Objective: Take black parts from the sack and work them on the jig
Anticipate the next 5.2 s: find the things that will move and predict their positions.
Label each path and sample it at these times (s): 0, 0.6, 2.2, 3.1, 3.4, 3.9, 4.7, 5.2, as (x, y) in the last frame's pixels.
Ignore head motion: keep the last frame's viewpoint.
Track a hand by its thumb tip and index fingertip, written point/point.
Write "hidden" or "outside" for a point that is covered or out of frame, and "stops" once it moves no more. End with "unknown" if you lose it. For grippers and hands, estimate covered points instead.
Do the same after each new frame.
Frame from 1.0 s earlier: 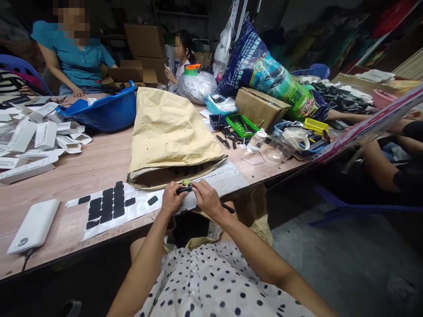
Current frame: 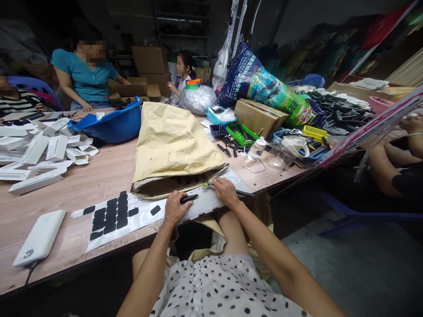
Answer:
small hammer with black handle: (223, 189) (223, 187) (222, 187) (222, 189) (211, 200) (209, 200) (221, 189) (220, 188)
slim black part: hidden hidden hidden (186, 199) (186, 199) (187, 197) (186, 198) (201, 227)
right hand: (212, 186)/(208, 185) (212, 187)/(209, 185) (210, 187)/(209, 185) (211, 186)/(210, 186) (200, 194)/(195, 192) (196, 196)/(192, 194) (209, 189)/(207, 188) (208, 190)/(207, 188)

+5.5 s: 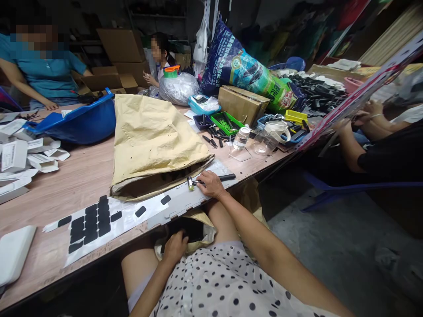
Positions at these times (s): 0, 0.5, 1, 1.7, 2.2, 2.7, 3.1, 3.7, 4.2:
small hammer with black handle: (208, 180) (208, 180) (208, 180) (206, 183) (197, 195) (205, 186) (209, 177) stops
slim black part: hidden hidden (168, 189) (176, 194) (176, 195) (178, 194) (178, 194) (193, 225) hidden
left hand: (186, 238)/(188, 236) (164, 177)/(162, 178) (167, 191)/(165, 189) (176, 196)/(175, 194) (177, 196)/(177, 193) (177, 197)/(177, 194) (176, 196)/(177, 193) (186, 226)/(190, 223) (182, 197)/(182, 195)
right hand: (197, 184)/(195, 182) (196, 184)/(195, 182) (196, 184)/(195, 182) (194, 184)/(191, 184) (184, 193)/(180, 192) (192, 186)/(187, 184) (198, 180)/(195, 180) stops

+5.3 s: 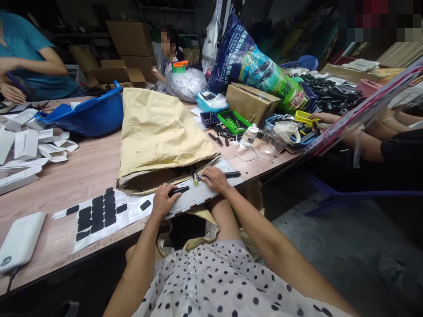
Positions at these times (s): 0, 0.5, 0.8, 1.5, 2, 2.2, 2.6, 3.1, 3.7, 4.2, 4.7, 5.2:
small hammer with black handle: (213, 177) (198, 190) (201, 189) (213, 176) (212, 175) (212, 175) (212, 175) (210, 175) (212, 176) (204, 186) (203, 191) (210, 184)
slim black part: (179, 190) (177, 190) (179, 189) (181, 190) (189, 206) (192, 224) hidden hidden hidden hidden hidden hidden
left hand: (178, 192)/(178, 189) (179, 192)/(179, 189) (179, 191)/(179, 189) (181, 192)/(181, 189) (185, 209)/(187, 207) (190, 226)/(192, 226) (190, 207)/(191, 206) (181, 173)/(178, 176) (177, 192)/(177, 190) stops
right hand: (201, 177)/(200, 178) (184, 189)/(181, 188) (188, 187)/(184, 186) (200, 177)/(198, 178) (200, 178)/(199, 177) (200, 178)/(199, 177) (200, 179)/(199, 177) (199, 179)/(198, 176) (200, 178)/(199, 176) (192, 182)/(188, 181) (189, 188)/(185, 187) (198, 180)/(194, 179)

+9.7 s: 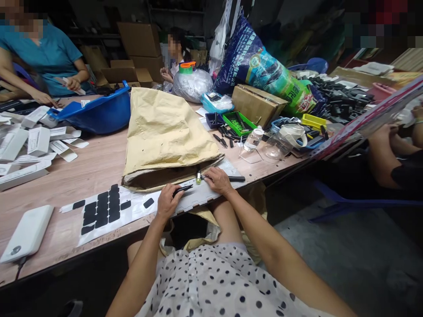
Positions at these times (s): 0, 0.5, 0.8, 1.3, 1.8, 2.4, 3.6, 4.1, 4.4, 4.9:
small hammer with black handle: (217, 178) (216, 179) (216, 179) (216, 179) (216, 180) (216, 179) (216, 178) (206, 193) (205, 196) (215, 185)
tan paper sack: (166, 139) (166, 139) (166, 139) (166, 130) (163, 123) (163, 127) (165, 138) stops
left hand: (182, 192)/(183, 192) (190, 239)/(192, 236) (186, 182)/(184, 187) (155, 125)/(161, 131) (110, 82)/(132, 81) (135, 130)/(142, 127) (183, 195)/(182, 191) stops
right hand: (205, 178)/(202, 177) (205, 179)/(203, 177) (204, 179)/(203, 178) (203, 179)/(201, 178) (204, 180)/(202, 178) (205, 180)/(204, 178) (207, 179)/(203, 178) (195, 190)/(187, 186) (196, 192)/(188, 188) (207, 181)/(200, 177)

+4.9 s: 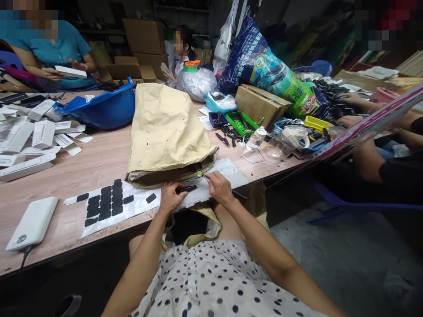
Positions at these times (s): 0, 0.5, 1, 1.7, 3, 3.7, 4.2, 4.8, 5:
small hammer with black handle: (216, 183) (219, 180) (219, 180) (218, 179) (207, 195) (216, 188) (225, 180) stops
left hand: (184, 192)/(184, 188) (186, 193)/(185, 192) (190, 231)/(191, 229) (190, 167)/(187, 170) (187, 192)/(187, 190) (186, 192)/(186, 188) (185, 191)/(185, 190) (195, 211)/(197, 206) (190, 166)/(190, 156)
right hand: (208, 179)/(201, 175) (211, 179)/(206, 176) (210, 178)/(206, 175) (209, 178)/(205, 175) (197, 193)/(188, 187) (209, 184)/(201, 178) (215, 177)/(211, 173) stops

